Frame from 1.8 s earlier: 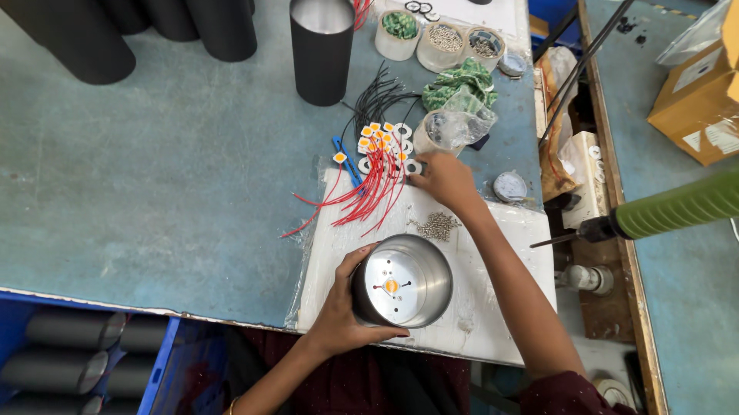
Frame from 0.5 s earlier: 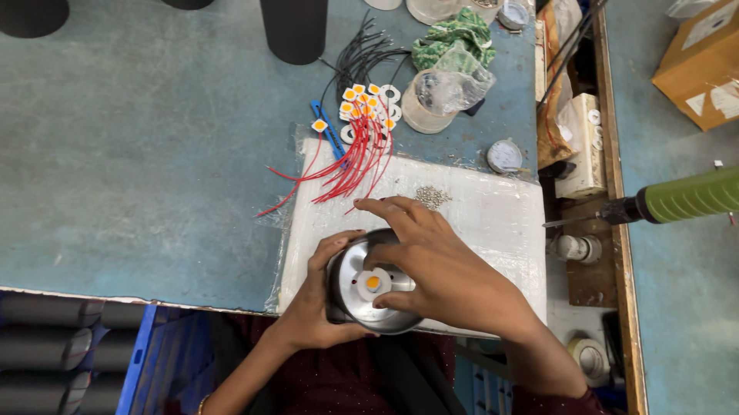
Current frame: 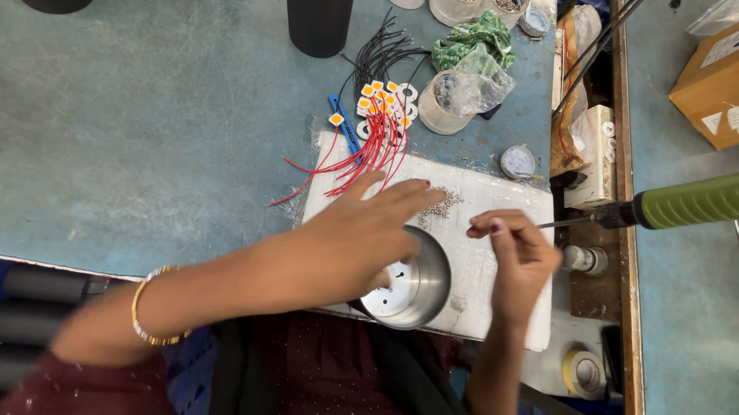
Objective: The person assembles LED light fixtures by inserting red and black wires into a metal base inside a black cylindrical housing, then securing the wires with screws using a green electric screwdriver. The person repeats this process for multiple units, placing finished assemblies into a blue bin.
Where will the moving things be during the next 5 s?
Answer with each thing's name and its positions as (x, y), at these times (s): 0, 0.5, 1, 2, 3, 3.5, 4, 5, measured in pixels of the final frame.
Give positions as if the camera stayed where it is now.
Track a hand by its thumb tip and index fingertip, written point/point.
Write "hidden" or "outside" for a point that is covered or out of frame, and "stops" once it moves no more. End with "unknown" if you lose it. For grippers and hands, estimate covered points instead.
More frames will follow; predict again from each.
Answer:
right hand: (491, 222)/(479, 224) (463, 238)/(452, 241) (456, 237)/(446, 239) (449, 238)/(441, 239) stops

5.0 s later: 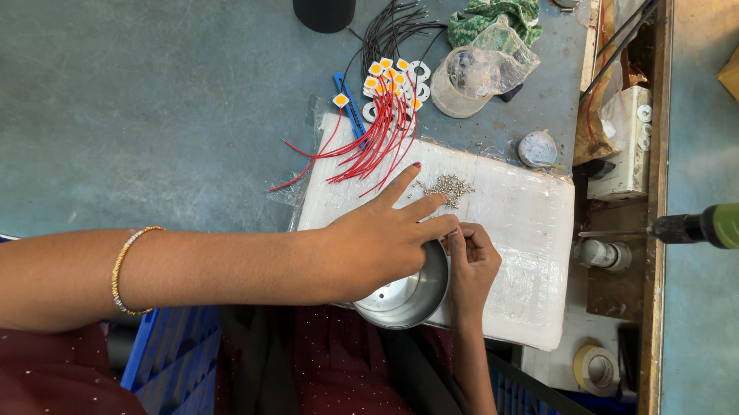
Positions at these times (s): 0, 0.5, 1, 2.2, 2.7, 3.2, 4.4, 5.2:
green electric screwdriver: (723, 226) (723, 226) (723, 226) (723, 226) (723, 226) (723, 226) (723, 226) outside
left hand: (389, 271)/(393, 263) (389, 269)/(399, 262) (397, 271)/(404, 262) (403, 269)/(407, 260) (391, 269)/(398, 262) (391, 268)/(398, 264) (367, 274)/(389, 268) (366, 264)/(389, 263)
right hand: (455, 229)/(447, 231) (454, 232)/(447, 231) (452, 232)/(448, 230) (454, 231)/(449, 231) (436, 234)/(443, 221) (423, 236)/(432, 224) (462, 245)/(460, 236) (538, 233)/(537, 226)

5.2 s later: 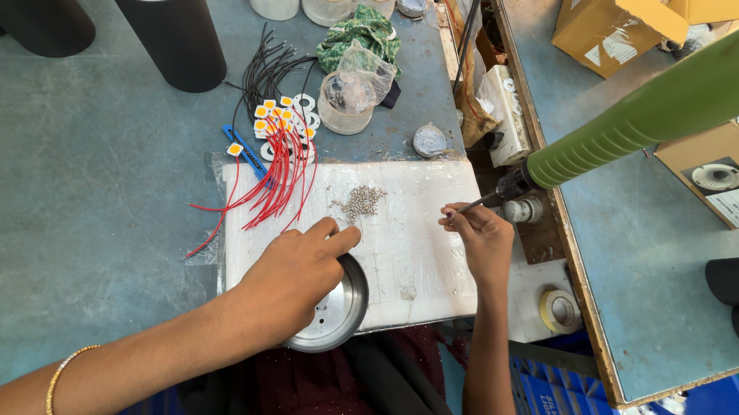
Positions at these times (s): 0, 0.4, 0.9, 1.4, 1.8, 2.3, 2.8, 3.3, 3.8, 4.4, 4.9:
green electric screwdriver: (641, 115) (661, 124) (677, 150) (637, 145) (586, 268) (481, 275) (461, 265) (449, 270) (443, 249) (595, 132) (596, 127)
small silver screw: (448, 217) (464, 226) (462, 246) (443, 234) (403, 331) hidden hidden hidden hidden hidden hidden
left hand: (301, 292)/(322, 284) (304, 289)/(323, 287) (304, 288)/(322, 283) (315, 288)/(324, 282) (334, 278)/(337, 277) (344, 278)/(343, 271) (349, 277)/(346, 273) (354, 274)/(352, 271) (354, 270)/(350, 263) (324, 275)/(333, 266) (350, 182)/(351, 171)
right hand: (452, 212)/(449, 205) (462, 224)/(464, 219) (465, 251)/(472, 229) (690, 155)/(603, 120) (669, 212)/(644, 227) (599, 306)/(488, 245) (612, 308)/(457, 236) (614, 326)/(429, 242) (617, 291)/(434, 230) (618, 168)/(506, 150) (584, 167)/(492, 139)

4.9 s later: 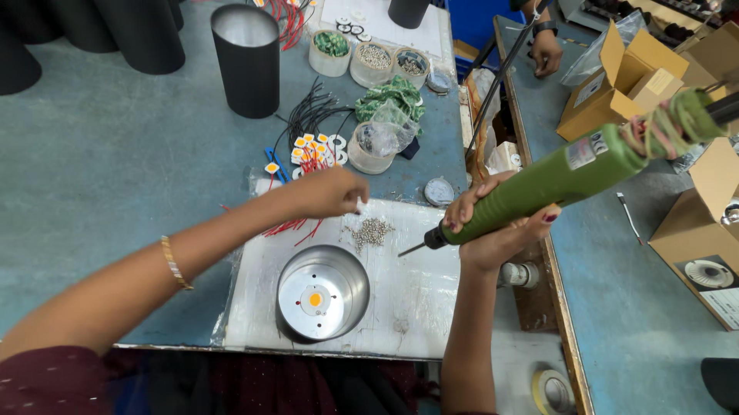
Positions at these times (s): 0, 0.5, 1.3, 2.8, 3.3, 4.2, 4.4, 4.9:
green electric screwdriver: (554, 179) (556, 189) (602, 234) (572, 232) (571, 234) (562, 224) (557, 218) (546, 243)
small silver screw: hidden hidden (360, 214) (338, 255) (338, 264) (348, 272) (351, 270) (344, 290)
left hand: (361, 214)/(363, 205) (341, 232)/(339, 224) (353, 218)/(348, 212) (335, 260)/(321, 241) (338, 267)/(328, 236) (337, 349)/(274, 245) (346, 341)/(290, 250) (326, 308)/(325, 283)
right hand: (560, 224)/(488, 193) (556, 232)/(482, 204) (637, 288)/(536, 241) (657, 236)/(596, 210) (685, 252)/(591, 205) (658, 253)/(556, 213) (648, 237)/(557, 208) (640, 256)/(541, 225)

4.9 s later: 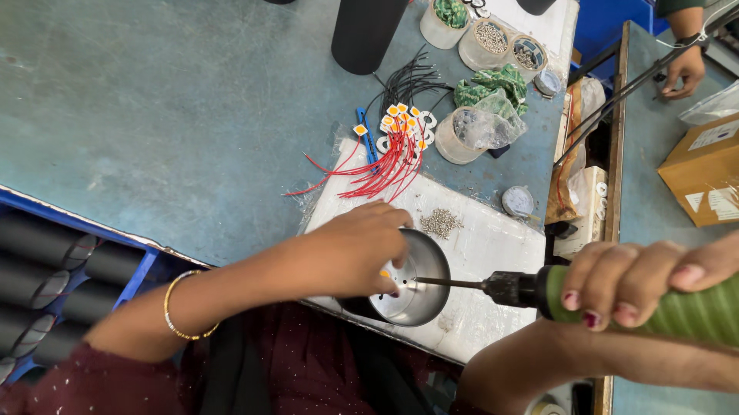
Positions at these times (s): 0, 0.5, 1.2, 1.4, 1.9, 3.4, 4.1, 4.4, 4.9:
green electric screwdriver: (670, 305) (644, 304) (630, 297) (624, 287) (619, 275) (631, 262) (625, 267) (625, 265) (603, 260)
left hand: (391, 290)/(393, 265) (390, 282)/(401, 263) (405, 281)/(407, 269) (408, 281)/(408, 271) (413, 279)/(408, 273) (405, 249)/(442, 235) (406, 244)/(427, 223) (403, 243)/(424, 224) (406, 243)/(421, 226)
right hand: outside/(675, 286) outside/(628, 286) outside/(599, 279) outside/(581, 275) (725, 375)/(545, 260) (527, 251)/(522, 237) (539, 256)/(531, 248) (530, 255)/(518, 249) (518, 251)/(507, 245)

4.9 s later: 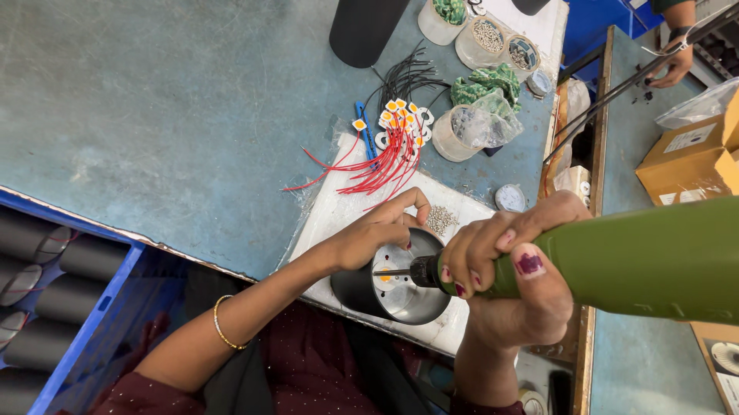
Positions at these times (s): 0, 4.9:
black cylindrical housing with metal interior: (391, 277) outside
left hand: (406, 240)/(420, 224) outside
right hand: (531, 253)/(517, 246) (420, 247)/(423, 242)

